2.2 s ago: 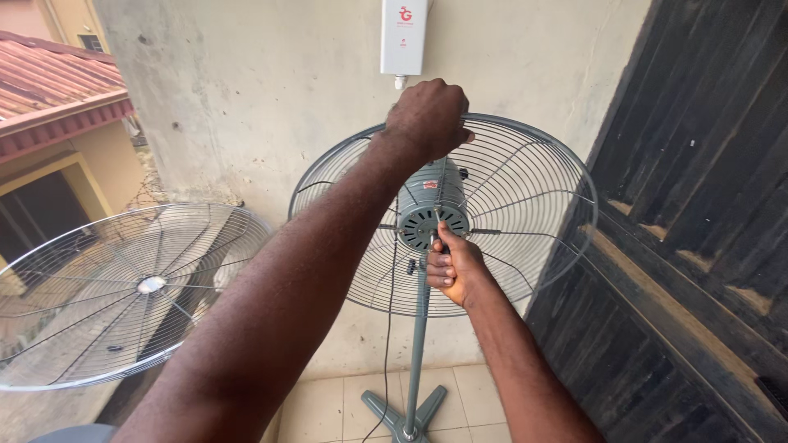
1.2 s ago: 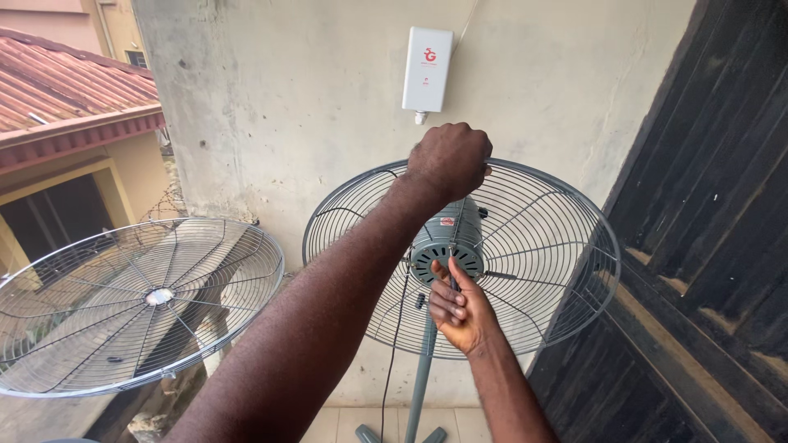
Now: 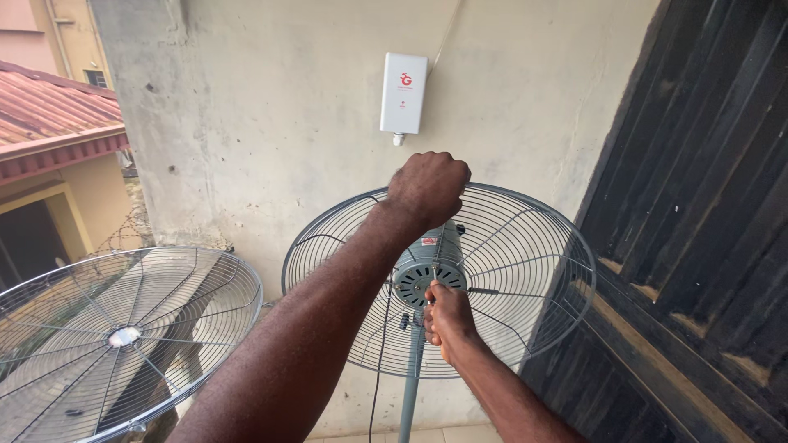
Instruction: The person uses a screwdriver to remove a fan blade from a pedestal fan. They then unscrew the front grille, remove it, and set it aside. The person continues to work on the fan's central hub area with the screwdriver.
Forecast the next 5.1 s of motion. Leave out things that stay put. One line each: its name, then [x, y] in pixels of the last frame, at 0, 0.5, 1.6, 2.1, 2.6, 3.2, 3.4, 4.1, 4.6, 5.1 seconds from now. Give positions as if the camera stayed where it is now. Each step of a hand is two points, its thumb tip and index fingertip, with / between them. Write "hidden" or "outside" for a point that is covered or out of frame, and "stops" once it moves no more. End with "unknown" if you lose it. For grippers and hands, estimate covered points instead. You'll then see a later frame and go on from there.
left hand: [446, 198]/[449, 193] [446, 196]/[449, 194] [469, 190]/[474, 171] [438, 304]/[422, 308] [439, 306]/[434, 314] [435, 283]/[449, 310] [440, 283]/[448, 310] [457, 295]/[451, 308] [444, 287]/[450, 307] [436, 289]/[452, 304]
right hand: [436, 284]/[428, 298] [434, 282]/[426, 293] [435, 273]/[428, 288] [437, 271]/[426, 286] [441, 277]/[424, 285] [446, 277]/[435, 280] [489, 238]/[487, 229] [469, 202]/[450, 186] [476, 264]/[468, 243] [473, 261]/[470, 234]

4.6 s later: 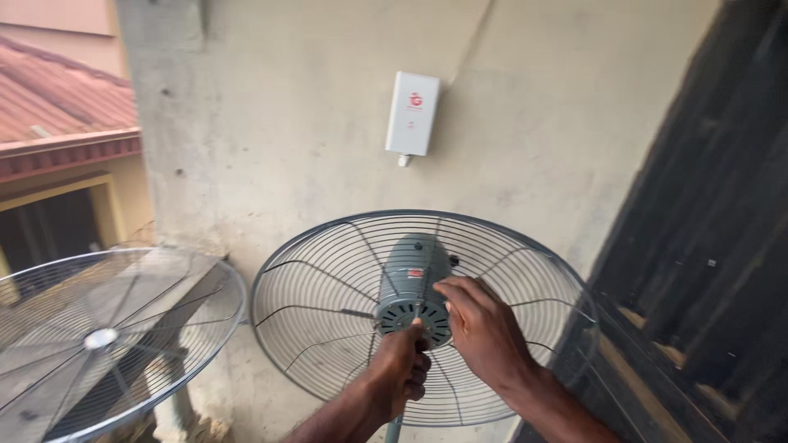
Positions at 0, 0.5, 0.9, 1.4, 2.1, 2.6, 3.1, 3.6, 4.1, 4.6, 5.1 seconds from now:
black-handled screwdriver: [417, 320] [414, 323] [413, 327] [412, 326] [404, 328] [401, 329] [398, 332] [402, 346] [401, 326] [398, 334] [397, 332]
gray pedestal fan with rear wire grille: [415, 304] [415, 304] [415, 304] [408, 312] [402, 300] [398, 299] stops
left hand: [417, 324]/[420, 348] [408, 325]/[423, 345] [408, 327]/[424, 348] [410, 326]/[420, 347] [399, 325]/[405, 339] [399, 323]/[403, 337] [395, 321]/[400, 330] [400, 320]/[420, 326] [396, 320]/[417, 326] [397, 328]/[416, 336] [394, 330]/[409, 341]
right hand: [445, 304]/[438, 279] [447, 299]/[447, 269] [439, 278]/[429, 253] [397, 229]/[412, 225] [401, 223]/[411, 225] [395, 222]/[404, 223] [396, 221]/[408, 224] [400, 224]/[408, 219] [399, 223]/[410, 223] [403, 223]/[414, 228] [400, 221]/[412, 229]

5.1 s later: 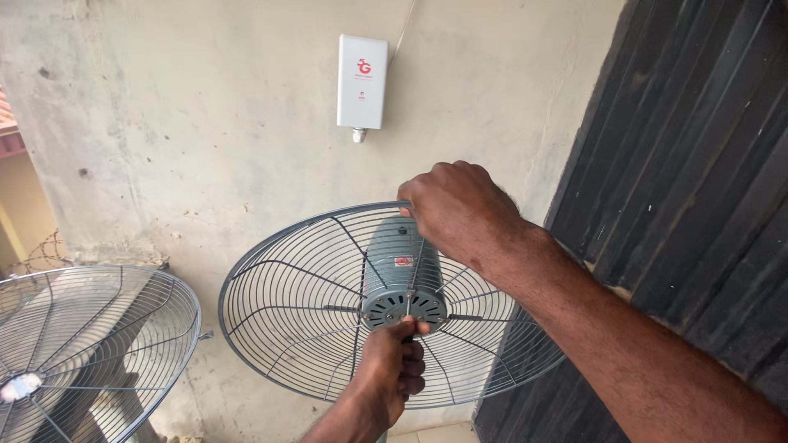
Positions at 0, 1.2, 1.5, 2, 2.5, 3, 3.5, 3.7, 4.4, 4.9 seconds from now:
black-handled screwdriver: [408, 325] [404, 324] [405, 322] [403, 322] [408, 348] [390, 405] [372, 345] [368, 342] [365, 334] [369, 331]
left hand: [403, 323]/[423, 334] [411, 320]/[426, 327] [411, 318]/[429, 330] [398, 323]/[422, 319] [404, 339]/[427, 335] [377, 373]/[400, 371] [375, 339]/[380, 342] [372, 340]/[379, 341] [368, 335]/[379, 342] [371, 331]/[383, 336]
right hand: [410, 207]/[423, 215] [409, 211]/[422, 215] [409, 209]/[421, 215] [407, 210]/[420, 219] [405, 219]/[416, 211] [428, 329]/[420, 315] [414, 320]/[406, 330] [409, 320]/[405, 329] [420, 310]/[404, 336] [422, 352]/[414, 357]

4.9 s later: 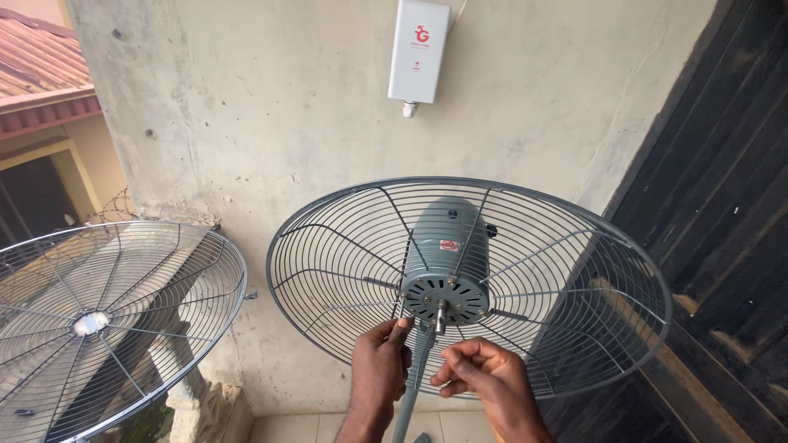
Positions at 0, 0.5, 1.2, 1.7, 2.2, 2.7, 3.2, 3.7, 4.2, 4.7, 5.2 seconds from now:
black-handled screwdriver: [401, 322] [402, 320] [398, 319] [397, 320] [390, 344] [390, 348] [400, 332] [403, 342] [400, 338] [403, 343] [411, 360]
gray pedestal fan with rear wire grille: [447, 279] [452, 285] [452, 280] [447, 280] [450, 279] [450, 279] [438, 281] [423, 280] [421, 280] [425, 280] [432, 283]
left hand: [404, 323]/[415, 328] [405, 318]/[408, 327] [389, 315]/[409, 325] [386, 316]/[410, 326] [382, 312]/[408, 317] [370, 291]/[379, 294] [320, 223]/[308, 214] [305, 244]/[321, 228] [303, 245]/[319, 232] [309, 248]/[321, 237] [310, 240]/[327, 230]
right hand: [455, 352]/[446, 355] [468, 313]/[474, 287] [480, 282]/[491, 244] [480, 279]/[486, 245] [420, 351]/[411, 359] [399, 317]/[377, 332] [408, 317]/[388, 312] [400, 325]/[382, 314] [402, 325]/[382, 312] [401, 323]/[383, 317] [410, 326]/[390, 319]

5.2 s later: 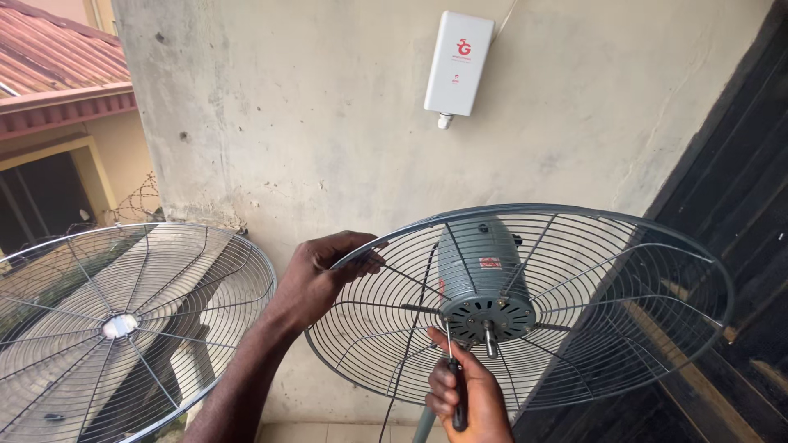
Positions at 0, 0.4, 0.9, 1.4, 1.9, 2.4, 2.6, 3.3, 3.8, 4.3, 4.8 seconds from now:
black-handled screwdriver: [456, 375] [450, 362] [451, 357] [447, 337] [440, 334] [441, 337] [447, 377] [445, 368] [445, 360] stops
gray pedestal fan with rear wire grille: [486, 299] [482, 293] [485, 291] [480, 291] [468, 292] [468, 295] [468, 296] [478, 294] [478, 293] [477, 288] [485, 291]
left hand: [366, 255]/[379, 244] [364, 260]/[376, 245] [363, 266]/[375, 247] [353, 274]/[373, 249] [347, 278]/[373, 246] [354, 264]/[368, 246] [356, 263]/[366, 246] [349, 288]/[360, 259] [349, 298]/[361, 265] [332, 271]/[363, 267] [406, 251]/[411, 278]
right hand: [454, 341]/[430, 333] [449, 336]/[429, 330] [456, 332]/[429, 324] [445, 332]/[427, 335] [441, 334]/[425, 341] [434, 334]/[431, 335] [434, 350]/[426, 349] [445, 347]/[432, 329] [442, 348]/[436, 323] [456, 348]/[436, 331] [456, 353]/[435, 348]

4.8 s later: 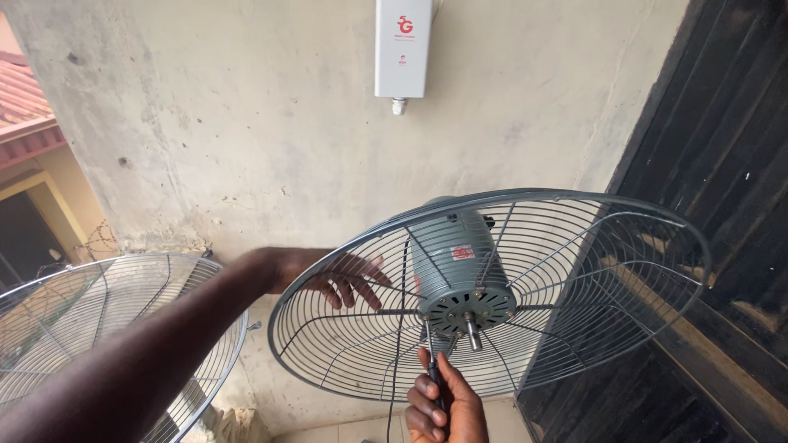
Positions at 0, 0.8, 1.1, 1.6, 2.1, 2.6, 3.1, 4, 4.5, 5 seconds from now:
black-handled screwdriver: [435, 368] [434, 363] [422, 376] [415, 360] [421, 368] [418, 370] [408, 354] [412, 368] [415, 364] [419, 365]
gray pedestal fan with rear wire grille: [465, 292] [455, 290] [442, 296] [439, 289] [464, 289] [456, 291] stops
left hand: [373, 263]/[386, 288] [391, 262]/[416, 288] [394, 262]/[404, 303] [408, 259]/[434, 237] [447, 200]/[434, 193] [452, 233]/[456, 206] [451, 229]/[456, 203] stops
right hand: [445, 358]/[423, 356] [437, 347]/[429, 334] [430, 360]/[417, 345] [425, 352]/[419, 357] [427, 355]/[421, 345] [419, 349]/[418, 346] [408, 349]/[407, 338] [412, 351]/[404, 339] [416, 355]/[407, 333] [421, 361]/[410, 351]

